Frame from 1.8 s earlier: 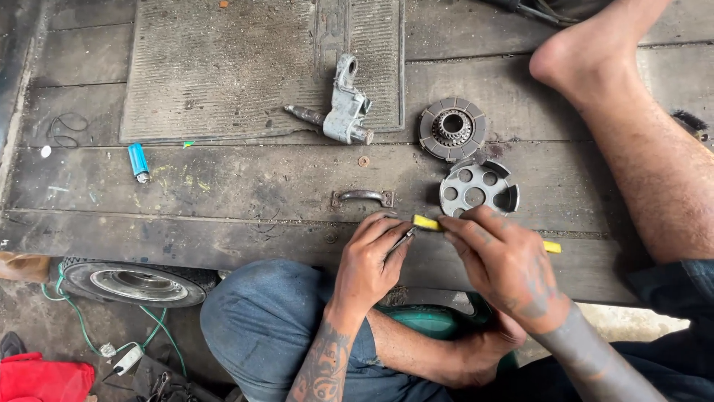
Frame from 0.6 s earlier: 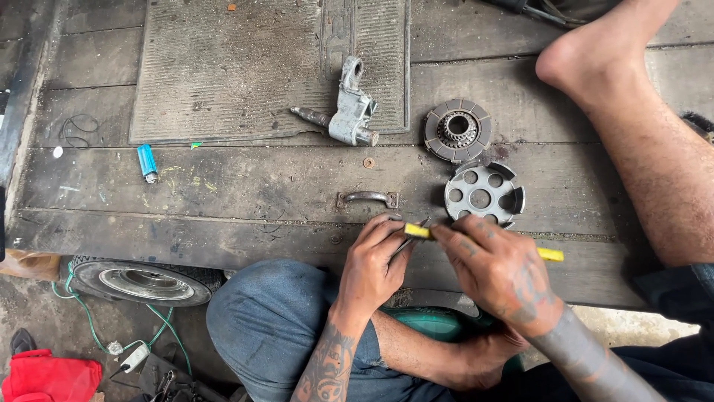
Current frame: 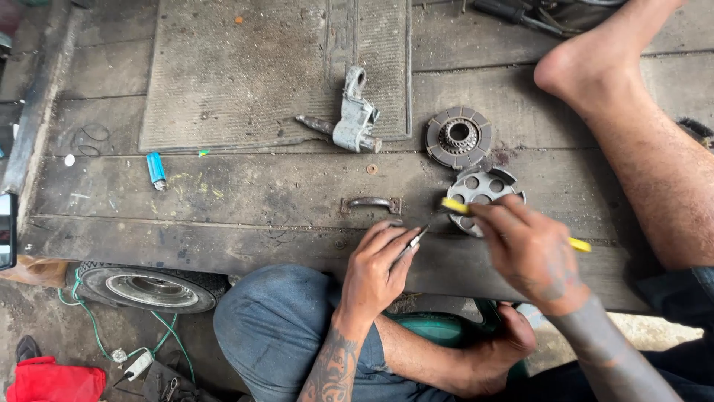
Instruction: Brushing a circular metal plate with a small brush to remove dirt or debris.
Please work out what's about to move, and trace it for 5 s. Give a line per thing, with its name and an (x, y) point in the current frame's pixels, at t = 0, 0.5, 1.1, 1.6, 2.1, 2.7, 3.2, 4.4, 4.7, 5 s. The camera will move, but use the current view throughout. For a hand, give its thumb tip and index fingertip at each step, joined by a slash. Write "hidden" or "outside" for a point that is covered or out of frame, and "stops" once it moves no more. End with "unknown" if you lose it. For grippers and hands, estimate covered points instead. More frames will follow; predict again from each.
round silver plate with holes: (408, 246) (400, 268) (403, 269) (398, 243) (411, 252) (407, 267) (408, 261) (407, 260) (406, 263) (409, 257)
small yellow-handled brush: (515, 224) (579, 190) (570, 197) (548, 204) (527, 220) (494, 270) (499, 265) (498, 262) (496, 269) (502, 259)
left hand: (416, 243)/(419, 229) (405, 272)/(403, 255) (403, 278)/(394, 266) (401, 250)/(392, 231) (408, 256)/(404, 251) (426, 259)/(425, 257) (423, 257)/(422, 253) stops
right hand: (480, 219)/(474, 211) (569, 185)/(569, 181) (557, 192)/(557, 185) (536, 202)/(532, 191) (511, 222)/(506, 207) (463, 267)/(453, 250) stops

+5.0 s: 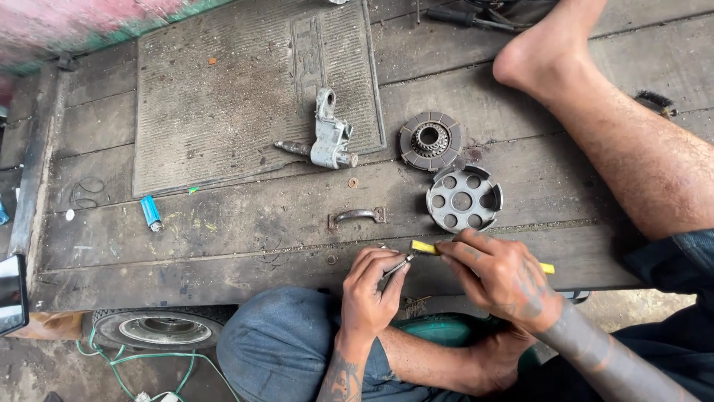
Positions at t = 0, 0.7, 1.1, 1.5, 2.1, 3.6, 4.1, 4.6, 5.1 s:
small yellow-handled brush: (483, 257) (492, 252) (468, 249) (467, 251) (468, 249) (487, 242) (479, 251) (469, 248) (471, 249)
left hand: (407, 267)/(405, 262) (404, 266)/(403, 262) (398, 267)/(395, 259) (392, 271)/(388, 260) (404, 270)/(401, 269) (400, 265)/(398, 263) stops
right hand: (445, 268)/(436, 250) (455, 255)/(448, 237) (454, 252)/(446, 238) (455, 255)/(447, 244) (445, 266)/(432, 250) (452, 257)/(440, 244) (448, 267)/(432, 254) (440, 265)/(423, 251) (438, 259)/(432, 256)

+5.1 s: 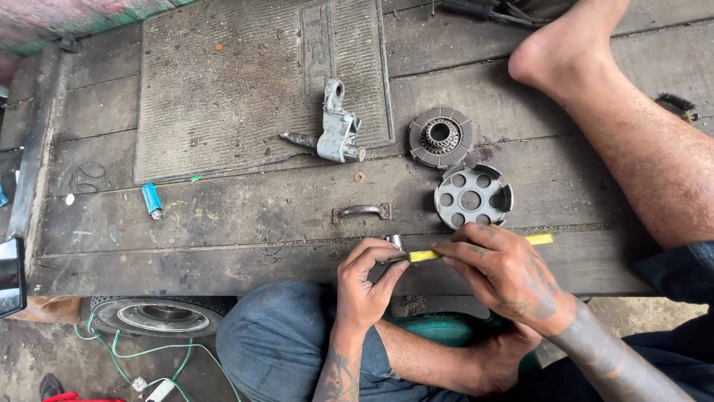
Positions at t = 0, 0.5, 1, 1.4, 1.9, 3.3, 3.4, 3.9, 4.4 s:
small yellow-handled brush: (481, 248) (480, 240) (498, 235) (510, 233) (517, 238) (444, 268) (437, 253) (426, 245) (436, 245)
left hand: (407, 256)/(403, 254) (408, 254)/(403, 252) (404, 253)/(401, 252) (401, 260)/(405, 250) (405, 267)/(419, 262) (379, 262)/(366, 236) (382, 265)/(368, 237) (378, 273)/(369, 239) (380, 274)/(370, 239)
right hand: (447, 256)/(440, 253) (448, 248)/(439, 247) (461, 248)/(454, 244) (480, 242)/(468, 228) (485, 246)/(473, 234) (441, 270)/(429, 253) (432, 260)/(423, 243) (425, 256)/(406, 247) (421, 256)/(403, 247)

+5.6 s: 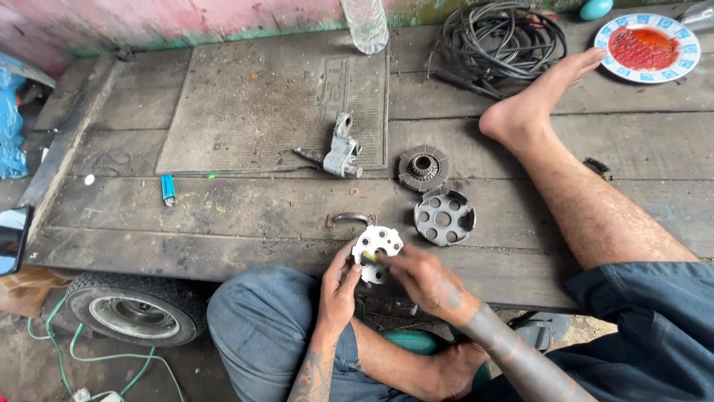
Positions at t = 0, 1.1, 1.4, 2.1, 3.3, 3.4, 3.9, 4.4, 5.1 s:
small yellow-handled brush: (402, 270) (428, 277) (434, 269) (425, 274) (440, 249) (431, 267) (428, 286) (435, 282) (426, 257)
left hand: (357, 265)/(358, 239) (351, 260)/(355, 237) (350, 260)/(352, 238) (369, 266)/(368, 259) (361, 261)/(366, 264) (361, 259)/(370, 265) (361, 260)/(366, 257) (369, 264)/(362, 239) (366, 263)/(363, 244)
right hand: (397, 265)/(387, 264) (409, 275)/(399, 262) (413, 271)/(400, 259) (405, 280)/(392, 270) (412, 261)/(409, 258) (409, 267)/(404, 264) (409, 276)/(404, 272) (413, 276)/(411, 272) (417, 261)/(408, 249)

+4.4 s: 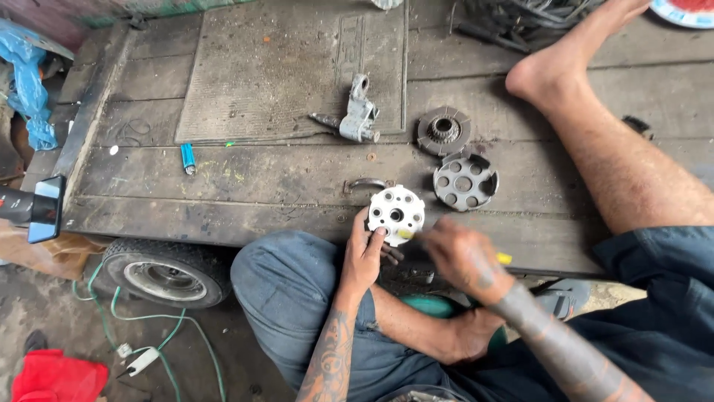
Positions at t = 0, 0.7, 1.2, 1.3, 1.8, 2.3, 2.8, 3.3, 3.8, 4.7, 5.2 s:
small yellow-handled brush: (454, 247) (446, 222) (443, 230) (450, 221) (452, 222) (448, 225) (443, 228) (444, 226) (441, 227) (451, 232) (443, 241)
left hand: (387, 228)/(379, 204) (383, 228)/(381, 209) (385, 230)/(383, 212) (384, 229)/(384, 211) (386, 230)/(385, 215) (385, 231)/(384, 214) (384, 231)/(384, 213) (384, 231)/(383, 213) (382, 228)/(379, 209) (373, 225)/(375, 201) (382, 229)/(378, 211)
right hand: (432, 241)/(429, 237) (436, 226)/(427, 214) (437, 233)/(428, 222) (439, 226)/(433, 215) (441, 229)/(432, 220) (441, 232)/(439, 220) (432, 237)/(428, 224) (433, 236)/(430, 221) (431, 236)/(429, 224) (443, 234)/(441, 224) (431, 240)/(427, 231)

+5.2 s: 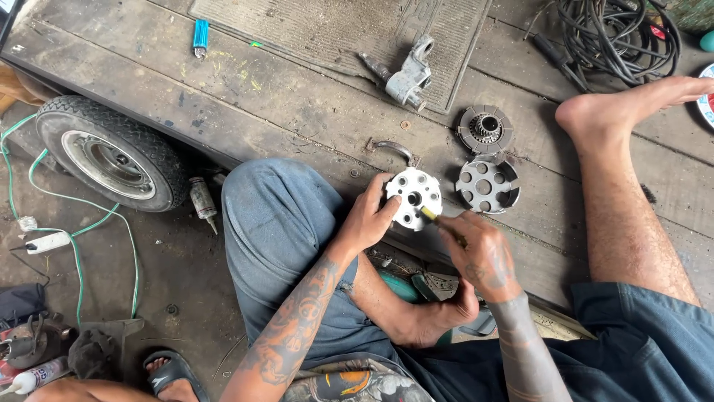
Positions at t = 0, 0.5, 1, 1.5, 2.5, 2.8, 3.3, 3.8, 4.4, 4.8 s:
small yellow-handled brush: (453, 232) (466, 224) (472, 216) (472, 217) (480, 216) (477, 216) (482, 214) (488, 212) (475, 216) (491, 208)

